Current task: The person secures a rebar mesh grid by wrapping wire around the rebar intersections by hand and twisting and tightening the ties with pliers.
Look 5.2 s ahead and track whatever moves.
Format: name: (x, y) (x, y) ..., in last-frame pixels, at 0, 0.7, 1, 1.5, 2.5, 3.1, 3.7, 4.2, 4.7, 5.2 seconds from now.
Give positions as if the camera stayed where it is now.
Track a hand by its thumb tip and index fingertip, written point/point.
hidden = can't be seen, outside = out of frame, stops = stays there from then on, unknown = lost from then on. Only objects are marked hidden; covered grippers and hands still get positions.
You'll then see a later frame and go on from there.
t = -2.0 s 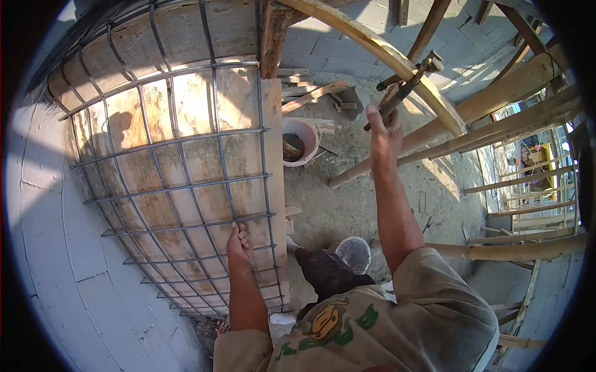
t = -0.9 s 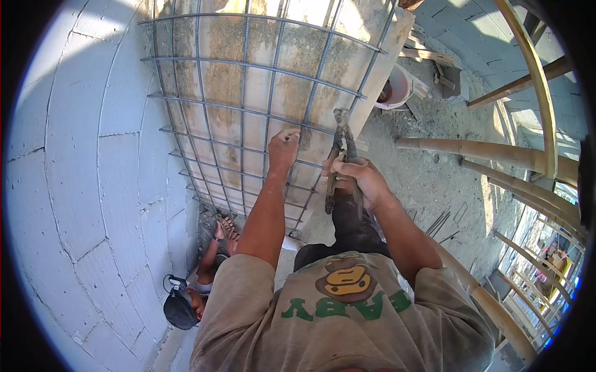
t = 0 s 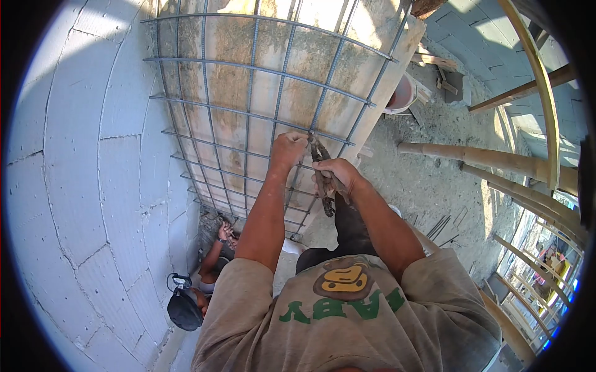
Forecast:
long-handled metal pliers: (322, 169) (321, 180) (325, 173) (338, 169) (324, 172) (325, 174) (325, 173) (324, 174) (322, 173) (335, 191)
thin tie wire: (304, 138) hidden hidden hidden hidden hidden hidden hidden hidden (291, 167)
left hand: (304, 140)/(304, 140) (323, 143)/(316, 149) (319, 144)/(325, 151) (332, 144)/(330, 157) (327, 148)/(323, 161) (324, 145)/(328, 160) (328, 145)/(332, 152) (326, 144)/(320, 154) (307, 150)/(321, 152) (286, 162)/(290, 165)
right hand: (315, 163)/(314, 169) (312, 195)/(316, 198) (331, 183)/(320, 194) (340, 189)/(345, 195) (318, 193)/(322, 200) (323, 194)/(333, 190) (322, 193)/(319, 197) (319, 195)/(321, 200) (325, 198)/(321, 208) (347, 236)/(337, 218)

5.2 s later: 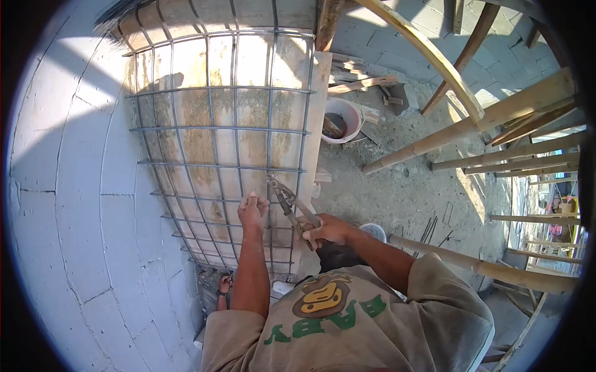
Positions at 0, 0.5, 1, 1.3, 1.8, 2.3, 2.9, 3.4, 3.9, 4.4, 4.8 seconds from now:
long-handled metal pliers: (292, 207) (495, 89) (473, 55) (448, 77) (435, 85) stops
thin tie wire: (255, 199) (254, 201) (250, 213) (239, 220) (257, 191) (281, 165) (275, 139) (267, 139) stops
left hand: (250, 195)/(254, 197) (240, 187)/(246, 186) (239, 200)/(245, 199) (226, 208)/(232, 206) (239, 184)/(244, 182) (260, 155)/(267, 156) (261, 131)/(266, 133) (255, 129)/(258, 128) (250, 136)/(256, 135) (253, 138)/(258, 135) (251, 133)/(257, 131)
right hand: (306, 237)/(297, 227) (517, 66)/(495, 55) (476, 36)/(470, 53) (434, 51)/(454, 61) (283, 186)/(288, 173) (300, 165)/(300, 168) (290, 147)/(290, 146) (279, 136)/(275, 138) stops

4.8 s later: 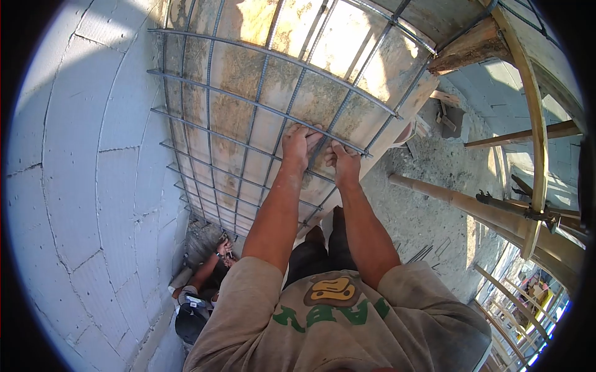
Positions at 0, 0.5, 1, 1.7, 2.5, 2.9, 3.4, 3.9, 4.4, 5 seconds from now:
thin tie wire: (322, 139) (320, 142) (334, 134) (327, 140) (328, 137) (328, 138) (329, 135) (326, 134) stops
left hand: (303, 125)/(311, 124) (308, 141)/(312, 138) (337, 138)/(338, 133) (325, 135)/(320, 137) (331, 134)/(325, 137) (334, 134)/(321, 139) (333, 133)/(319, 138) (320, 134)/(320, 133) (316, 125)/(319, 133) (315, 126)/(320, 136)
right hand: (335, 143)/(331, 144) (329, 141)/(326, 140) (324, 139)/(317, 136) (328, 145)/(319, 147) (333, 144)/(343, 131) (333, 142)/(346, 129) (336, 133)/(333, 130) (332, 132)/(324, 125) stops

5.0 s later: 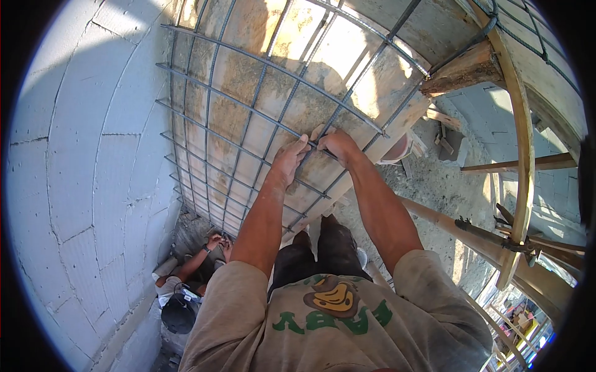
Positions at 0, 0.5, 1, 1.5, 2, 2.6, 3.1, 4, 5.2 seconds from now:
left hand: (304, 136)/(309, 146) (310, 141)/(312, 140) (312, 143)/(316, 140) (311, 143)/(316, 140) (312, 144)/(316, 142) (311, 144)/(305, 149) (310, 145)/(312, 155) (308, 145)/(314, 153) (313, 152)/(310, 146)
right hand: (320, 144)/(314, 138) (331, 148)/(329, 143) (315, 158)/(310, 157) (315, 152)/(310, 154) (320, 148)/(313, 151) (315, 153)/(319, 154) (320, 151)/(322, 147) (328, 150)/(326, 145) (345, 221)/(347, 217)

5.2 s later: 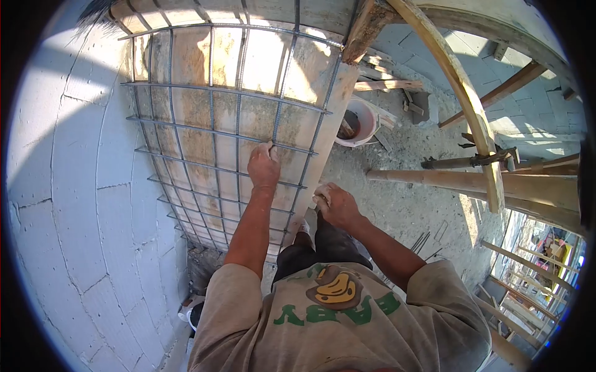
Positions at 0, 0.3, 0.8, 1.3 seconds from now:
long-handled metal pliers: (473, 161) (473, 161) (463, 152) (567, 190)
right hand: (316, 199)/(317, 195) (377, 194)/(381, 186) (434, 161)/(437, 155) (537, 218)/(541, 206)

